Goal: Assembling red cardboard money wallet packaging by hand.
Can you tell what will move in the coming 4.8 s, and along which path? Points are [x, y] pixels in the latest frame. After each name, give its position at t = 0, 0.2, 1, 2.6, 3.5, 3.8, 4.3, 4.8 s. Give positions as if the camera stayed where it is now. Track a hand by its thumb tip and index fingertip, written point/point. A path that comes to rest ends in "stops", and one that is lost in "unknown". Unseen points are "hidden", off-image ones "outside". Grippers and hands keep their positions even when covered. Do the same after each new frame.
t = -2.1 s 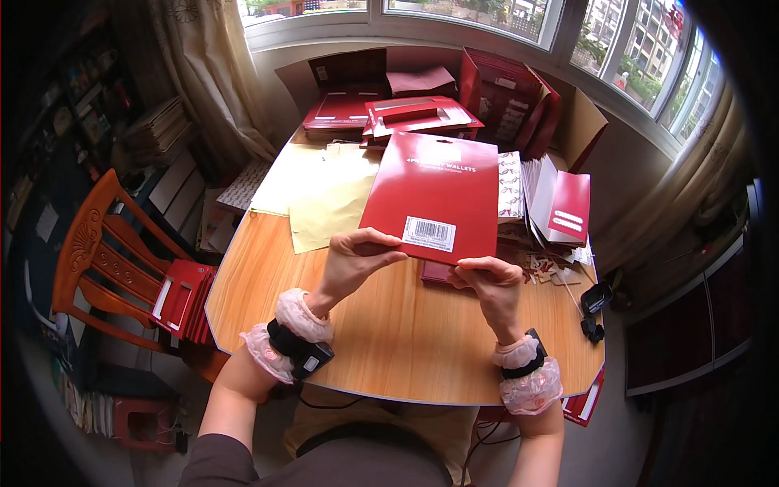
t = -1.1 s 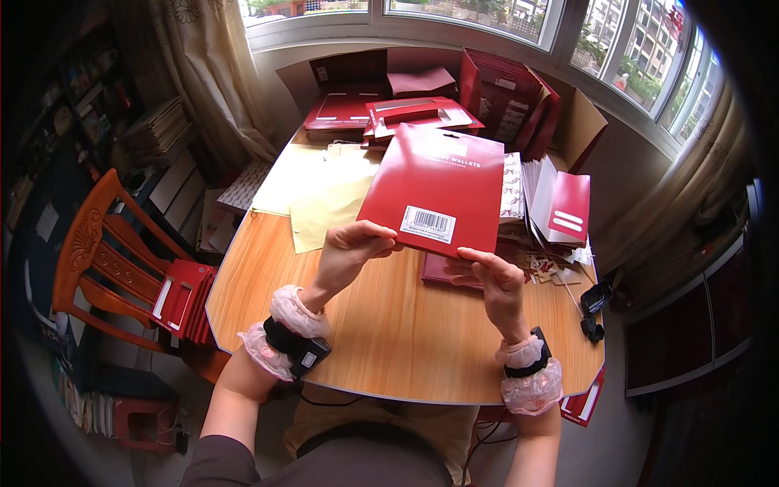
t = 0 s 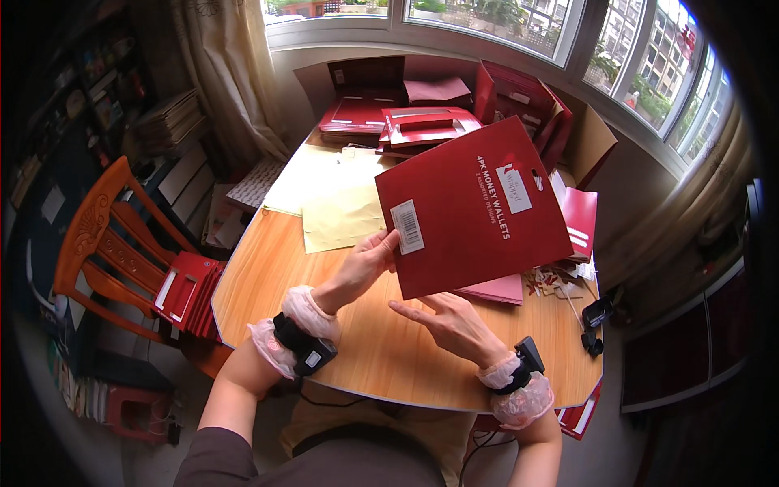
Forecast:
red cardboard money wallet package: [473, 209] [455, 212] [502, 288] [460, 313] [413, 352] [406, 352] [405, 340] [412, 339]
left hand: [391, 231]/[409, 235] [372, 222]/[396, 226] [421, 282]/[441, 295] [400, 263]/[414, 274] [408, 296]/[406, 293] [402, 286]/[407, 279] [401, 264]/[397, 264] [333, 199]/[327, 194]
right hand: [428, 314]/[395, 303] [442, 306]/[422, 295] [451, 306]/[459, 270] [484, 311]/[482, 283] [445, 295]/[445, 283] [449, 288]/[446, 285] [462, 273]/[457, 275] [467, 274]/[464, 274]

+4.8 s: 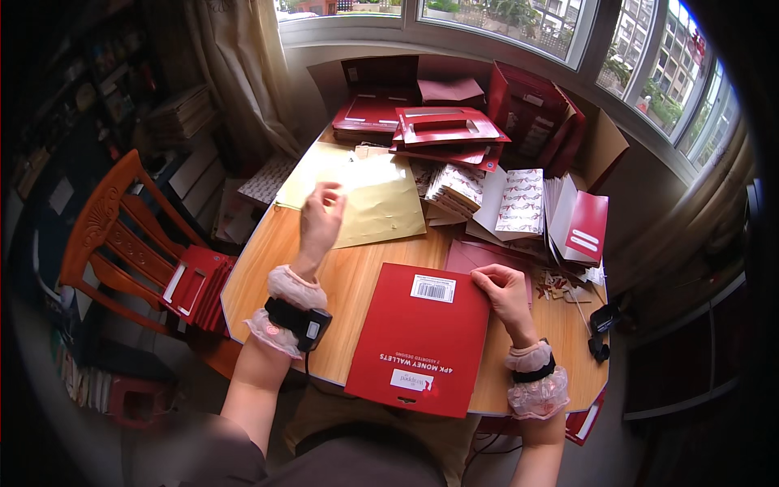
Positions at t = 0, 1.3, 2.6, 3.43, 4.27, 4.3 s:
yellow sticker backing sheet: [371, 202] [429, 260] [392, 218] [389, 227] [393, 233] [393, 233]
left hand: [343, 196]/[337, 191] [393, 248]/[400, 200] [409, 237]/[410, 225] [423, 259]/[428, 246] stops
right hand: [476, 275]/[473, 275] [493, 268]/[473, 258] [481, 243]/[481, 237] [444, 261]/[445, 252] stops

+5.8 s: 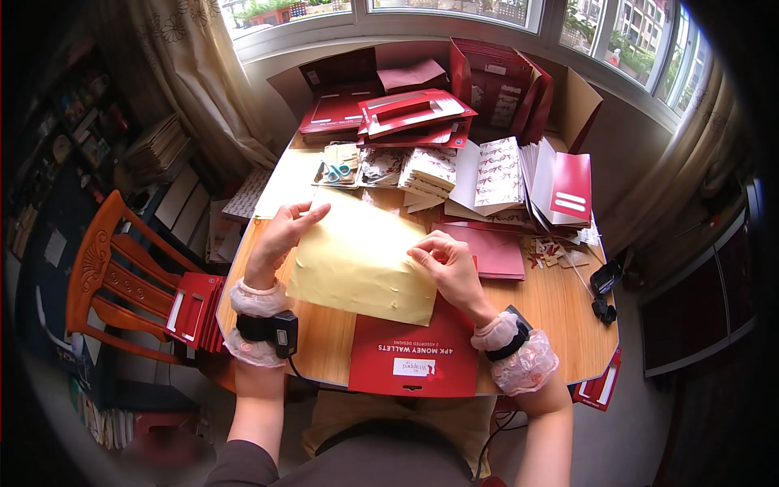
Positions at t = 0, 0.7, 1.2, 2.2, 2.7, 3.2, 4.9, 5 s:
red cardboard money wallet package: [414, 340] [414, 340] [414, 340] [407, 332] [408, 346] [417, 367] [411, 303] [413, 303]
yellow sticker backing sheet: [363, 259] [296, 231] [288, 234] stops
left hand: [327, 211]/[333, 211] [267, 224]/[280, 199] [236, 235]/[228, 224] [415, 282]/[414, 244] [410, 310]/[409, 264] [404, 309]/[397, 274] [398, 264]/[406, 243] [401, 264]/[407, 246]
right hand: [414, 253]/[412, 254] [453, 224]/[446, 225] [444, 233]/[437, 235] [448, 240]/[451, 243] [465, 242]/[468, 249] [450, 249]/[452, 255] [501, 225]/[484, 228] [500, 230]/[484, 231]

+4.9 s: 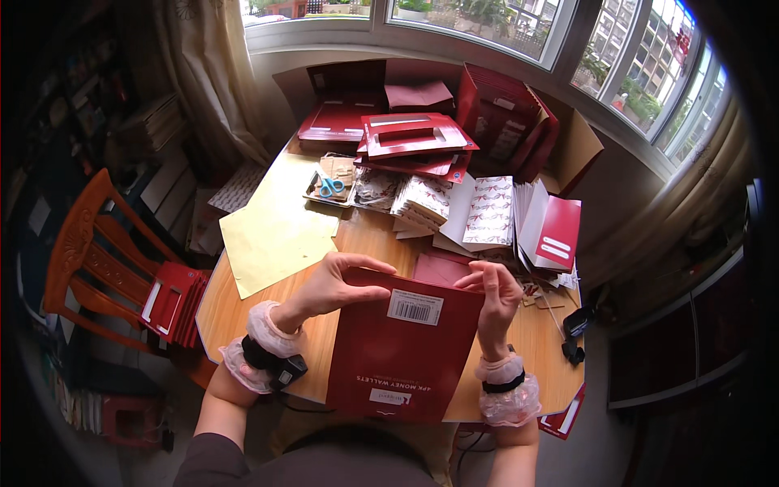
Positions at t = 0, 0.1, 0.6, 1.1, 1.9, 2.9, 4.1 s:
red cardboard money wallet package: [402, 348] [403, 349] [399, 352] [397, 358] [395, 368] stops
left hand: [385, 294]/[394, 273] [387, 294]/[395, 276] [384, 295]/[391, 284] [389, 306]/[397, 292] [392, 308]/[397, 300] [392, 315]/[399, 309] [392, 296]/[395, 292]
right hand: [489, 267]/[471, 267] [487, 273]/[471, 270] [484, 276]/[470, 271] [468, 274]/[457, 272] [440, 267]/[440, 266] [419, 299]/[419, 299] [416, 295]/[418, 294]

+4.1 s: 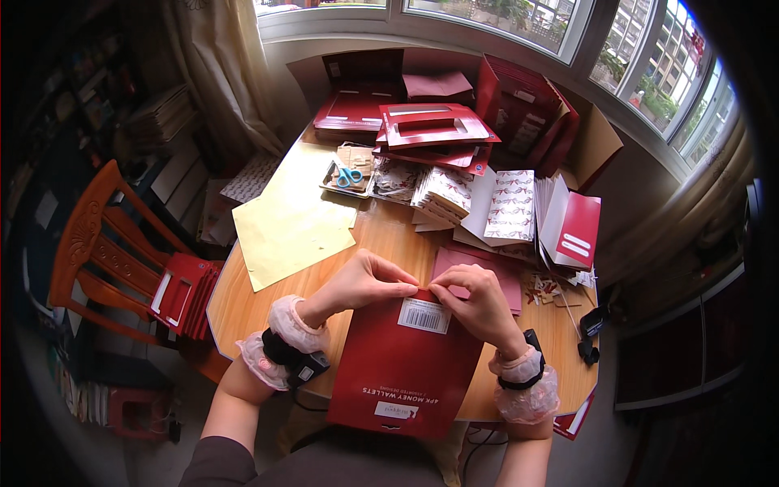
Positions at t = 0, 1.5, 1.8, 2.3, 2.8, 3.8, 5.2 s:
red cardboard money wallet package: [407, 363] [405, 348] [404, 341] [416, 276] [431, 246] [443, 259] [450, 264]
left hand: [411, 291]/[414, 286] [400, 268]/[404, 266] [393, 262]/[396, 261] [357, 214]/[364, 211] [348, 209]/[357, 201] [367, 224]/[380, 226] [372, 230]/[388, 236]
right hand: [436, 290]/[438, 289] [427, 292]/[422, 274] [457, 274]/[459, 269] [502, 260]/[484, 259] [491, 265]/[479, 256] [492, 267]/[487, 266] [505, 266]/[499, 264]

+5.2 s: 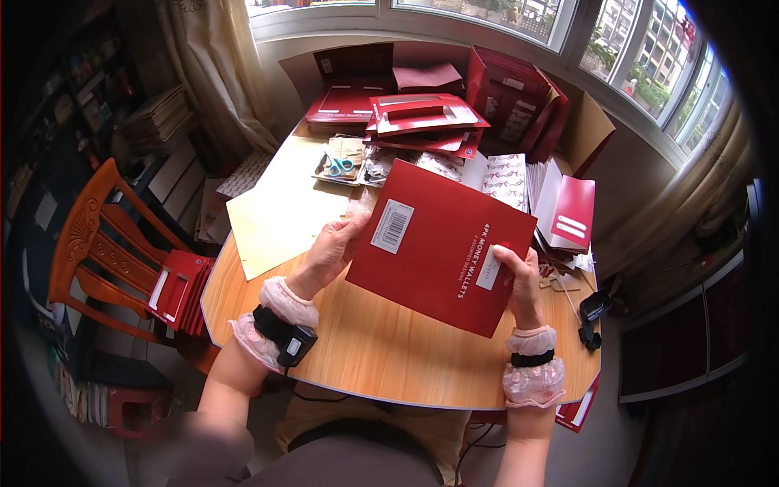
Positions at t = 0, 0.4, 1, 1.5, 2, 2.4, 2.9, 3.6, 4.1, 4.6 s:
red cardboard money wallet package: [442, 247] [441, 248] [441, 246] [441, 248] [441, 247] [440, 249] [441, 249] [444, 239] [432, 255] [431, 222]
left hand: [362, 215]/[379, 221] [363, 217]/[372, 215] [366, 222]/[375, 213] [362, 221]/[370, 215] [366, 225]/[374, 213] [362, 221]/[371, 218] [369, 221]/[383, 226] [366, 218]/[375, 205] [379, 241]/[384, 222] [369, 223]/[369, 208]
right hand: [498, 247]/[492, 246] [495, 248]/[490, 248] [495, 247]/[489, 247] [489, 251]/[486, 249] [492, 248]/[488, 248] [489, 252]/[486, 251] [495, 249]/[489, 248] [507, 245]/[498, 242] [515, 243]/[496, 241] [493, 248]/[494, 260]

